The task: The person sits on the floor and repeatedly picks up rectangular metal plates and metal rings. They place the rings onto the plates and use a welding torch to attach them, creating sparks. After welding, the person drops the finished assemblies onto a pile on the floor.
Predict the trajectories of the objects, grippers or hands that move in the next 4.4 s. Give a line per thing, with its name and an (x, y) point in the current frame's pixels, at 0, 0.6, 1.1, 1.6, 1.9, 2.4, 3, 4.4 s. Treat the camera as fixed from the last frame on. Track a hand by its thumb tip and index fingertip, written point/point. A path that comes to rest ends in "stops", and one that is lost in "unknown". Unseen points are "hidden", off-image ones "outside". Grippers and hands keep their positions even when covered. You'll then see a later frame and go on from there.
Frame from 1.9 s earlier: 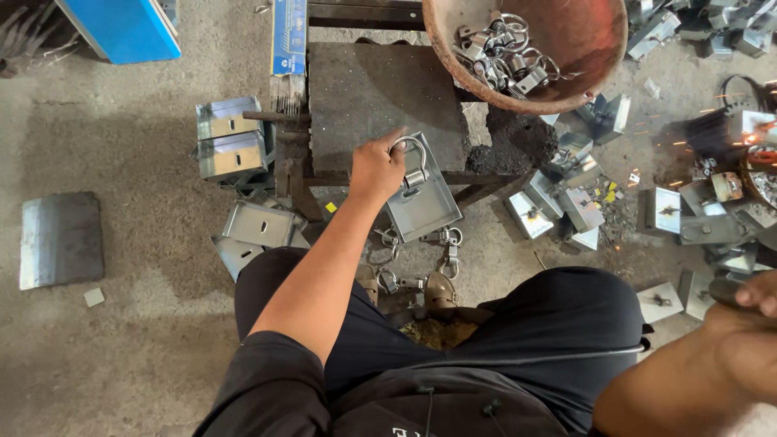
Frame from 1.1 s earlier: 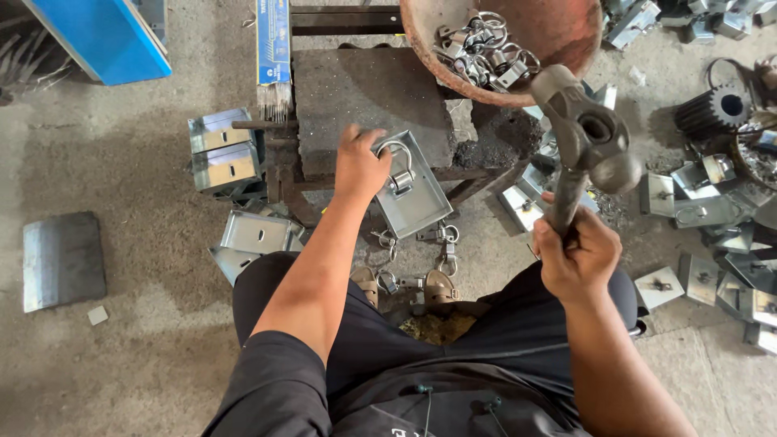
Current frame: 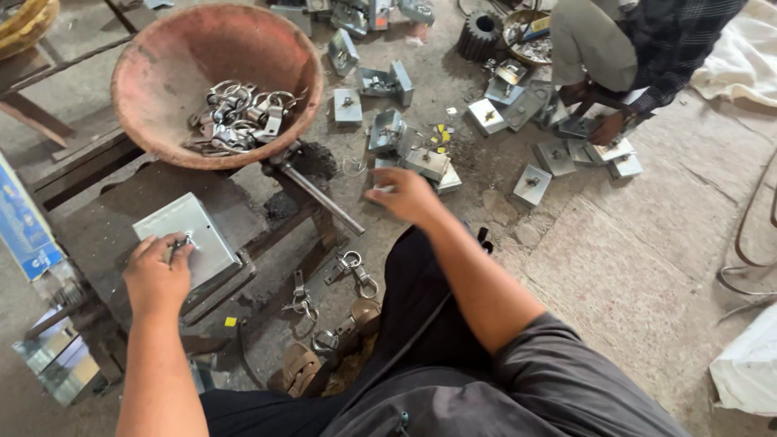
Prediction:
welding electrode holder with cable: (484, 240) (484, 240) (503, 250) (443, 164) (228, 264) (205, 271) (213, 262) (223, 254)
metal ring with swivel tab: (182, 244) (173, 219) (182, 224) (179, 226) (173, 233) (181, 234) (184, 233) hidden
left hand: (191, 244)/(181, 240) (171, 223)/(167, 225) (181, 223)/(170, 224) (178, 225)/(165, 222) (166, 232)/(158, 231) (171, 233)/(165, 233) (176, 233)/(169, 232) (174, 236)/(171, 231)
right hand: (374, 196)/(377, 175) outside (496, 244)/(485, 255) (507, 119)/(483, 115) (319, 227)/(329, 198) (295, 255)/(299, 225) (294, 262)/(297, 231) (298, 261)/(307, 235)

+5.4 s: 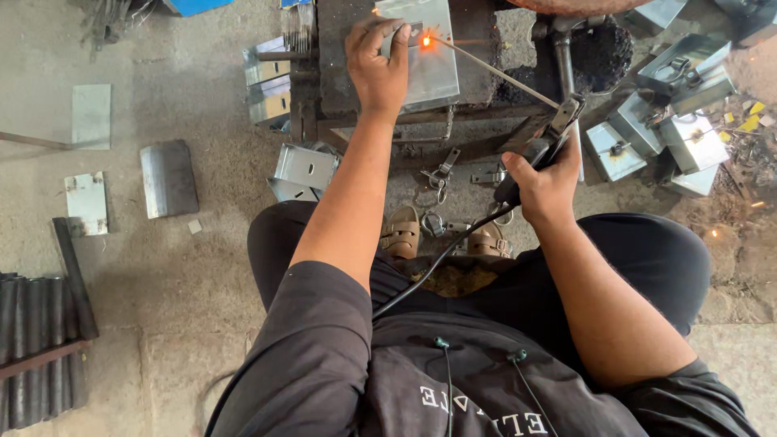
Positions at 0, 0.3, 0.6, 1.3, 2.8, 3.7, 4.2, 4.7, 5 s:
welding electrode holder with cable: (543, 148) (540, 145) (540, 144) (566, 144) (564, 131) (551, 125) (551, 126) (554, 125) (570, 125)
rectangular slotted metal tray: (422, 51) (423, 51) (424, 50) (405, 52) (413, 63) (419, 57) (416, 57) (421, 56) (413, 51)
metal ring with swivel tab: (414, 38) (414, 34) (411, 36) (403, 40) (413, 62) hidden hidden hidden (414, 47)
left hand: (405, 29)/(400, 23) (407, 28)/(401, 22) (401, 34)/(398, 24) (427, 79)/(365, 60) (366, 121)/(352, 38) (368, 117)/(361, 35) (370, 118)/(359, 33) (378, 115)/(360, 26) (455, 175)/(442, 134)
right hand: (507, 154)/(538, 132) (505, 153)/(536, 136) (505, 152)/(535, 131) (543, 130)/(579, 115) (538, 137)/(564, 103) (524, 132)/(547, 107) (527, 134)/(547, 108) (529, 132)/(548, 110) (546, 134)/(571, 104)

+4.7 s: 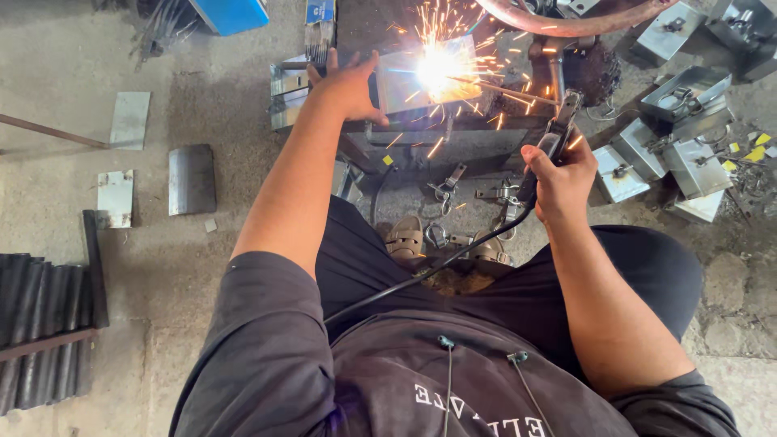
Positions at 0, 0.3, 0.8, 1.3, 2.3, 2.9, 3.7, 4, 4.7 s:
welding electrode holder with cable: (550, 143) (551, 142) (387, 204) (379, 182) (381, 173) (533, 150) (655, 352) (653, 344) (673, 366)
rectangular slotted metal tray: (427, 76) (419, 70) (419, 70) (419, 70) (419, 70) (419, 70) (423, 60) (452, 130) outside
metal ring with swivel tab: hidden (421, 66) (421, 66) (421, 66) (421, 66) (421, 66) (425, 51) hidden hidden
left hand: (384, 128)/(372, 47) (453, 185)/(443, 147) (475, 233)/(487, 207) (486, 231)/(502, 212) (481, 237)/(504, 217) (426, 174)/(430, 139) (384, 106)/outside (433, 146)/(499, 96) (392, 204)/(401, 169)
right hand: (526, 149)/(545, 129) (540, 147)/(564, 121) (383, 218)/(380, 184) (376, 199)/(370, 163) (379, 186)/(377, 149) (637, 137)/(624, 123) (681, 346)/(649, 340) (666, 350)/(643, 348) (722, 323)/(710, 328)

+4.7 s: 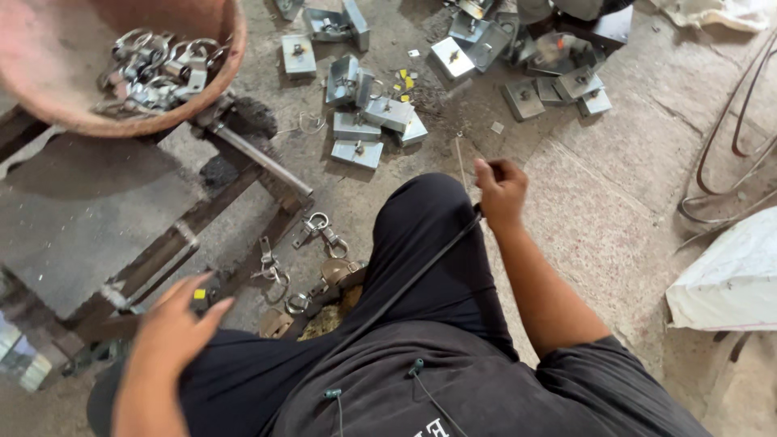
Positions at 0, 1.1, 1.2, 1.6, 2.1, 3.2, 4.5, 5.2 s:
ball-peen hammer: (253, 154) (253, 154) (253, 154) (253, 154) (253, 154) (253, 154) (253, 154) (182, 175)
second rectangular slotted metal tray: (129, 376) (129, 376) (129, 376) (141, 400) (21, 434) (152, 295) (152, 295) (157, 307)
left hand: (227, 306)/(207, 274) (259, 362)/(252, 361) (254, 355)/(251, 355) (212, 372)/(207, 367) (71, 434)/(27, 427) (237, 116)/(212, 108) (104, 264)/(106, 260) (117, 267)/(111, 262)
right hand: (479, 162)/(480, 171) (277, 283)/(282, 274) (281, 286)/(283, 277) (281, 279)/(281, 271) (258, 258)/(260, 250) (260, 283)/(258, 278) (301, 179)/(290, 143) (270, 199)/(271, 200)

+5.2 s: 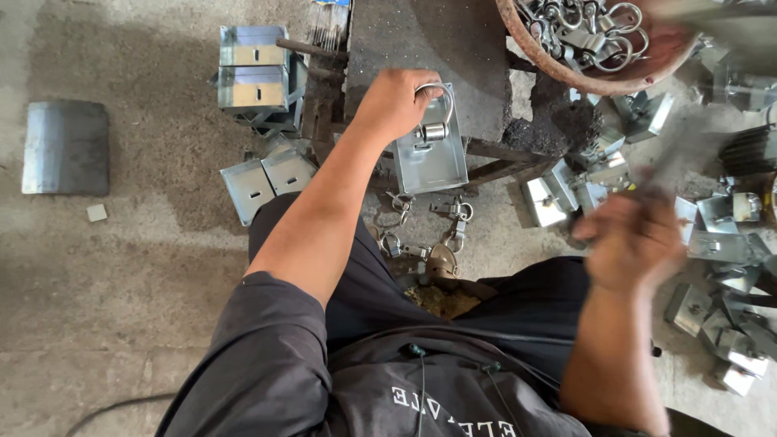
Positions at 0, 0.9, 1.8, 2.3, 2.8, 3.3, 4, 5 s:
ball-peen hammer: (686, 140) (702, 296) (566, 152) (584, 168) stops
welding electrode holder with cable: (656, 351) (656, 351) (656, 351) (656, 351) (638, 367) (749, 292) (559, 196) (548, 192)
second rectangular slotted metal tray: (430, 146) (432, 129) (456, 90) (442, 100) (449, 93) (447, 95) (446, 97) (446, 107)
second metal ring with swivel tab: (435, 114) (425, 104) (454, 66) (438, 93) (443, 73) (445, 80) (440, 82) hidden
left hand: (439, 93)/(438, 85) (420, 81)/(419, 66) (443, 128)/(447, 123) (442, 103)/(445, 90) (454, 79)/(440, 65) (440, 73)/(445, 64) (436, 75)/(437, 69) (423, 76)/(426, 61)
right hand: (618, 195)/(610, 194) (600, 257)/(597, 236) (541, 199)/(556, 178) (590, 225)/(608, 211) (629, 344)/(605, 337) outside (508, 197)/(544, 177) (500, 196)/(533, 178)

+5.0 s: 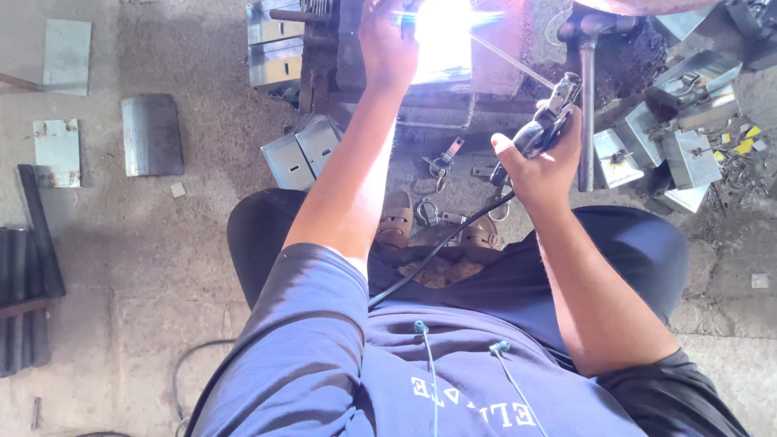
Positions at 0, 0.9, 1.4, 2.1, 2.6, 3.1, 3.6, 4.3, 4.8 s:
welding electrode holder with cable: (538, 127) (544, 122) (544, 123) (556, 124) (585, 143) (602, 157) (609, 157) (605, 147) (705, 283)
second rectangular slotted metal tray: (439, 42) (441, 40) (441, 41) (446, 39) (423, 30) (409, 37) (435, 21) (444, 52) (449, 40)
second metal ring with swivel tab: hidden hidden (429, 18) (426, 17) (423, 16) (399, 60) (426, 43) (445, 40) (428, 60)
left hand: (409, 11)/outside (416, 0)/(412, 3) (418, 4)/outside (416, 6)/outside (446, 66)/(379, 37) (368, 73)/(395, 51) (385, 72)/(420, 66) (404, 106)/outside (369, 49)/(434, 63)
right hand: (499, 140)/(542, 112) (499, 133)/(545, 105) (501, 132)/(541, 106) (513, 131)/(557, 96) (575, 118)/(602, 101) (599, 124)/(638, 109) (606, 123)/(630, 122) (570, 133)/(596, 112) (728, 270)/(695, 252)

